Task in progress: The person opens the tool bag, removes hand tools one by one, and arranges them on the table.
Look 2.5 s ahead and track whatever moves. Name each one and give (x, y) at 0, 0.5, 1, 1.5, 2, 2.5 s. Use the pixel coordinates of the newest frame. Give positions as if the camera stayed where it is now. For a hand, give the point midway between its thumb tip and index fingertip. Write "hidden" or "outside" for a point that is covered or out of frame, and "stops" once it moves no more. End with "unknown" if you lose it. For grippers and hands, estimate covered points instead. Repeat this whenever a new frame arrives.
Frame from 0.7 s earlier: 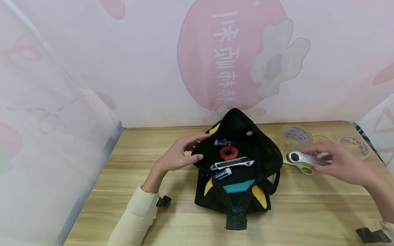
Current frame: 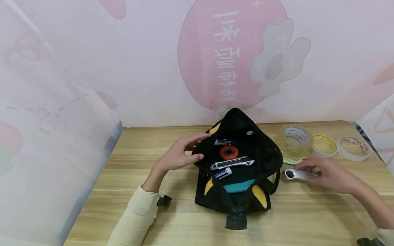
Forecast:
right hand: (291, 174) (290, 173) (290, 168) (282, 155) (274, 143) unknown

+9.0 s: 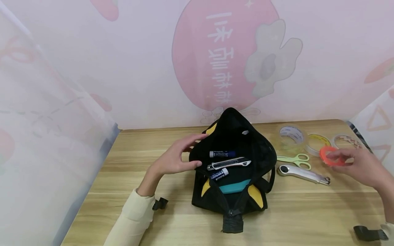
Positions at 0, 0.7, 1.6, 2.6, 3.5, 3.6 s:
orange tape roll: (332, 156) (332, 161) (327, 164) stops
right hand: (319, 162) (319, 166) (316, 170) (310, 162) (296, 152) unknown

